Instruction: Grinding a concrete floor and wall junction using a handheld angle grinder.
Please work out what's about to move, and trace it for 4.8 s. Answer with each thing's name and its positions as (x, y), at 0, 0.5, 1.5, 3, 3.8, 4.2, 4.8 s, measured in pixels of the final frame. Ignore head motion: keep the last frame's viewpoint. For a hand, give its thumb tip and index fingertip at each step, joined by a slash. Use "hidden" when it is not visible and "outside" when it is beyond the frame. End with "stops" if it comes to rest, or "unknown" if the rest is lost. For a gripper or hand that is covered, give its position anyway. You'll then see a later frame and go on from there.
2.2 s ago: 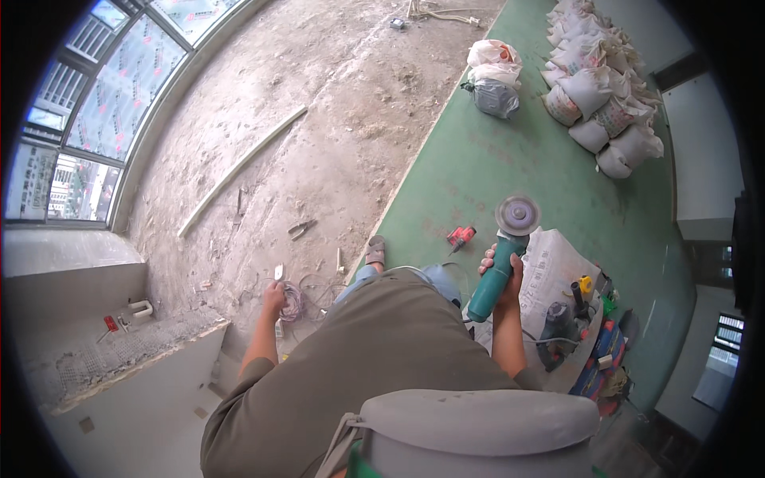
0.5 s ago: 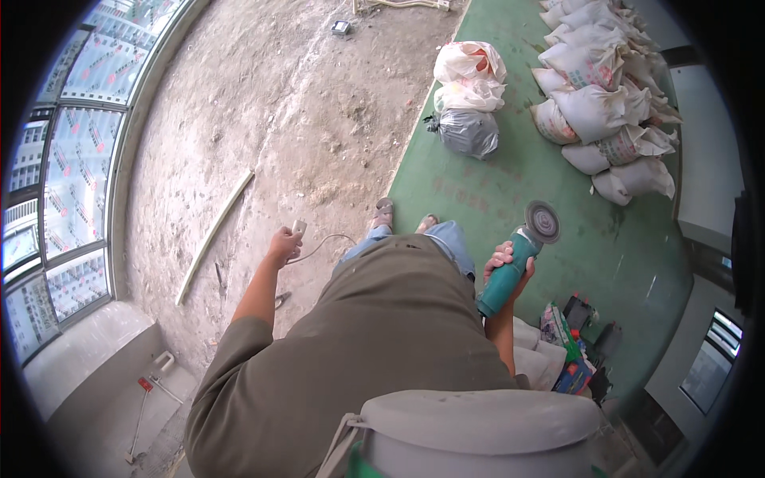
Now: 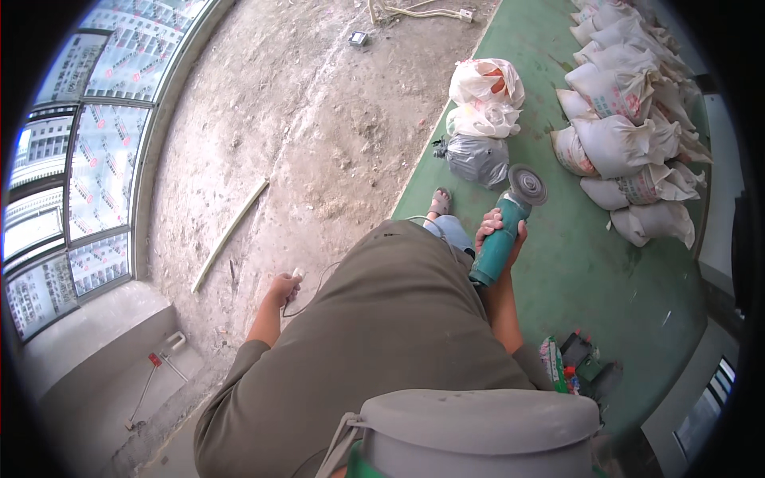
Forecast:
teal angle grinder: (507, 227) (530, 188) (517, 171) (516, 184) (507, 182) (506, 181) (511, 178)
white plug on power cord: (296, 275) (320, 273) (322, 252) (308, 259) (311, 250) (314, 249) (306, 236)
left hand: (301, 277)/(296, 281) (321, 275)/(317, 276) (329, 249)/(328, 258) (315, 270)/(318, 272) (314, 261)/(317, 265) (316, 261)/(319, 265) (311, 239)/(312, 250)
right hand: (524, 225)/(500, 211) (545, 183)/(523, 175) (530, 160)/(509, 161) (527, 176)/(508, 177) (520, 171)/(501, 173) stops

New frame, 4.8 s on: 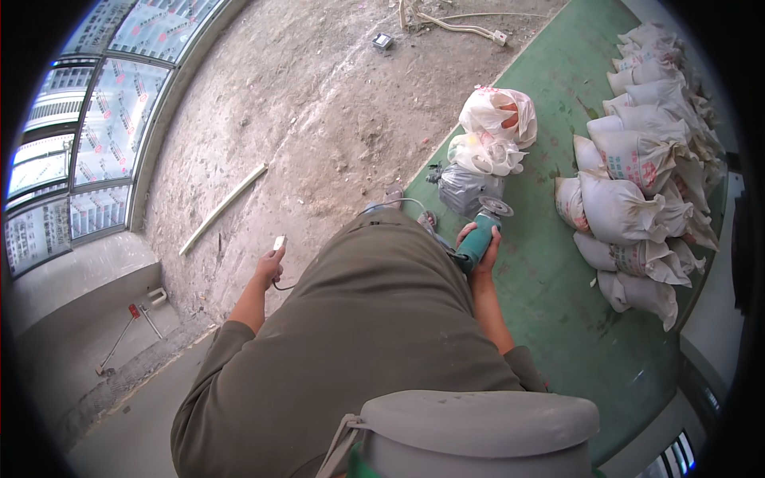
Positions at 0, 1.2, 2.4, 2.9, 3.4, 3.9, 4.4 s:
teal angle grinder: (482, 233) (453, 92) (434, 11) outside (359, 9) (347, 25) (345, 25)
white plug on power cord: (280, 244) (252, 48) outside outside (418, 5) stops
left hand: (283, 248)/(283, 257) (255, 48)/(255, 54) outside outside (418, 2)/(418, 4) stops
right hand: (496, 227)/(476, 224) (469, 87)/(450, 85) (444, 10)/(433, 11) outside (364, 8)/(359, 12) (352, 25)/(348, 27) (350, 26)/(346, 27)

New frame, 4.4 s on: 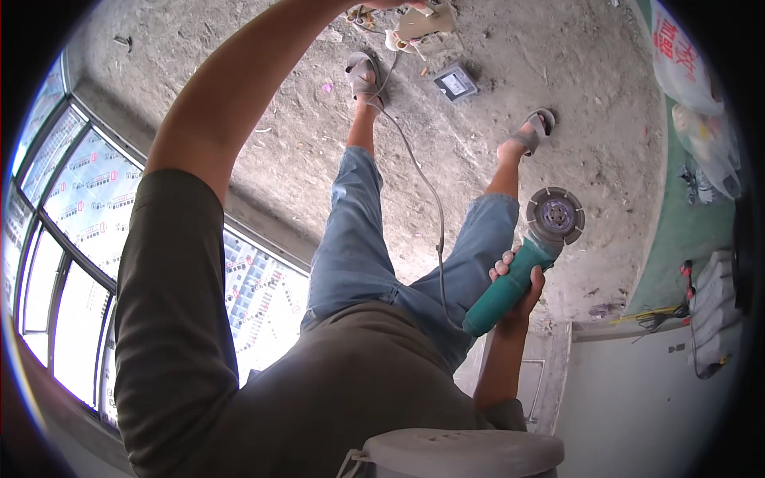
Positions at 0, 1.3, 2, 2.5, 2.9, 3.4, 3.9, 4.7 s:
teal angle grinder: (525, 264) (519, 256) stops
beige power socket box: (427, 22) (433, 40) (431, 35) (432, 54) (466, 66) (447, 46) stops
left hand: (421, 2)/outside (437, 22)/(442, 21) (439, 26)/(439, 23) (438, 51)/(436, 37) (451, 84)/(466, 32) (440, 54)/(448, 17) (441, 60)/(447, 23) (444, 57)/(441, 19)
right hand: (539, 267)/(518, 249) (533, 260)/(512, 242) (529, 258)/(509, 240) (530, 255)/(508, 238) (527, 254)/(505, 237) (529, 253)/(506, 236) stops

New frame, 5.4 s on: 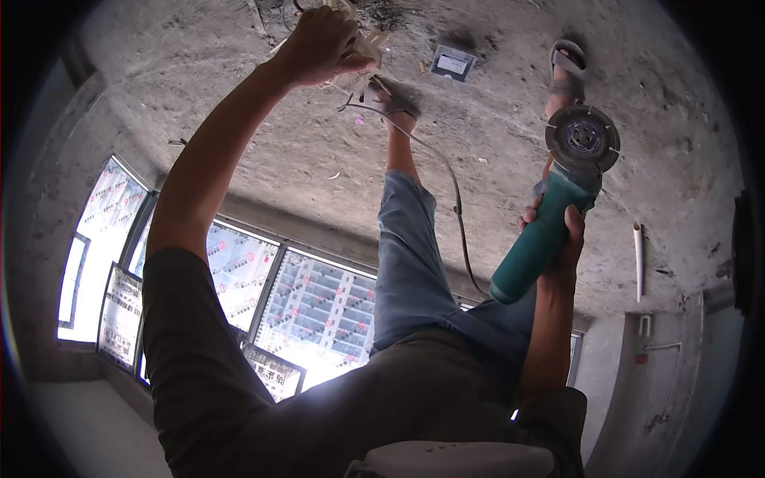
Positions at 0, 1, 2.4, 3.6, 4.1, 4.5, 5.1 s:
teal angle grinder: (558, 207) (606, 210) hidden (568, 96) (508, 82) (502, 82) (498, 76)
small gray square box: (453, 63) (453, 63) hidden (413, 114) (409, 157) stops
beige power socket box: (365, 43) (352, 65) stops
left hand: (365, 59)/(347, 36) (492, 195)/(509, 172) outside (422, 130)/(395, 98) (542, 126)/(531, 130) (529, 96)/(523, 87) (517, 86)/(519, 77)
right hand: (575, 207)/(546, 189) (622, 186)/(590, 186) unknown

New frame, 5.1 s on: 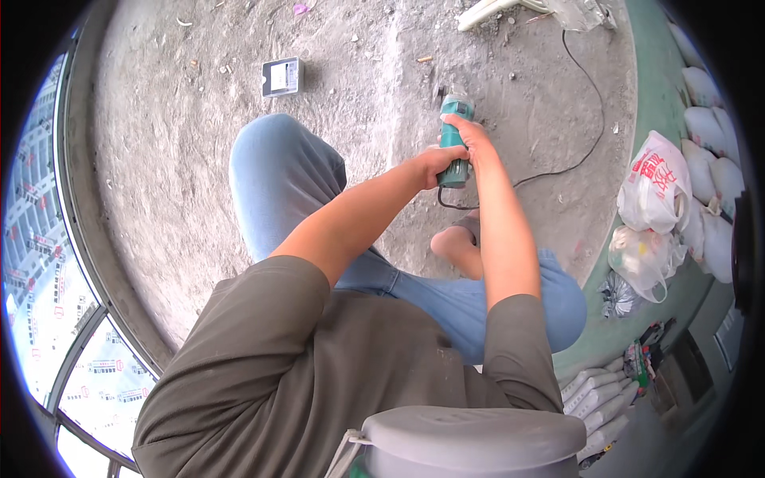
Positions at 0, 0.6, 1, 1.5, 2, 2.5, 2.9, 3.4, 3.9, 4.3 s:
teal angle grinder: (454, 137) (451, 123) (456, 114) (497, 153) (496, 150) (501, 142) (502, 131) (503, 134) (490, 149) (447, 150)
left hand: (468, 157)/(468, 157) (465, 141)/(467, 146) (469, 131)/(470, 136) (510, 176)/(504, 173) (514, 171)/(508, 170) (517, 161)/(512, 160) (520, 148)/(513, 145) (520, 151)/(515, 150) (505, 169)/(495, 166) (462, 169)/(447, 160)
right hand: (443, 116)/(444, 121) (441, 106)/(442, 113) (443, 96)/(444, 104) (488, 133)/(486, 139) (488, 132)/(487, 139) (490, 124)/(488, 131) (491, 111)/(490, 118) (492, 114)/(491, 121) (485, 127)/(481, 132) (464, 130)/(444, 131)

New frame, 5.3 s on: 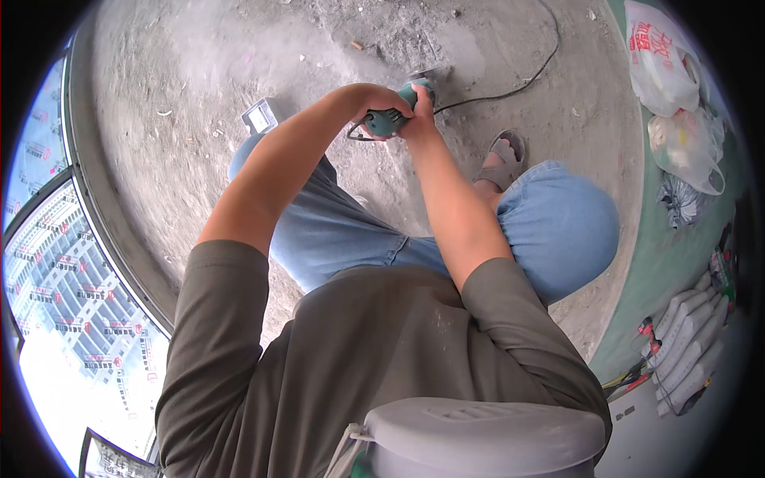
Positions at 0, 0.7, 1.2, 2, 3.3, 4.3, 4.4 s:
teal angle grinder: (398, 108) (384, 95) (352, 74) (362, 59) (377, 54) (358, 63) (356, 64)
left hand: (413, 117)/(400, 124) (398, 103)/(383, 112) (365, 76)/(351, 87) (380, 59)/(364, 71) (396, 54)/(379, 66) (375, 61)/(359, 75) (373, 62)/(358, 76)
right hand: (414, 83)/(398, 90) (399, 72)/(383, 81) (364, 52)/(350, 62) (379, 40)/(365, 50) (392, 35)/(379, 44) (372, 42)/(358, 52) (371, 42)/(358, 51)

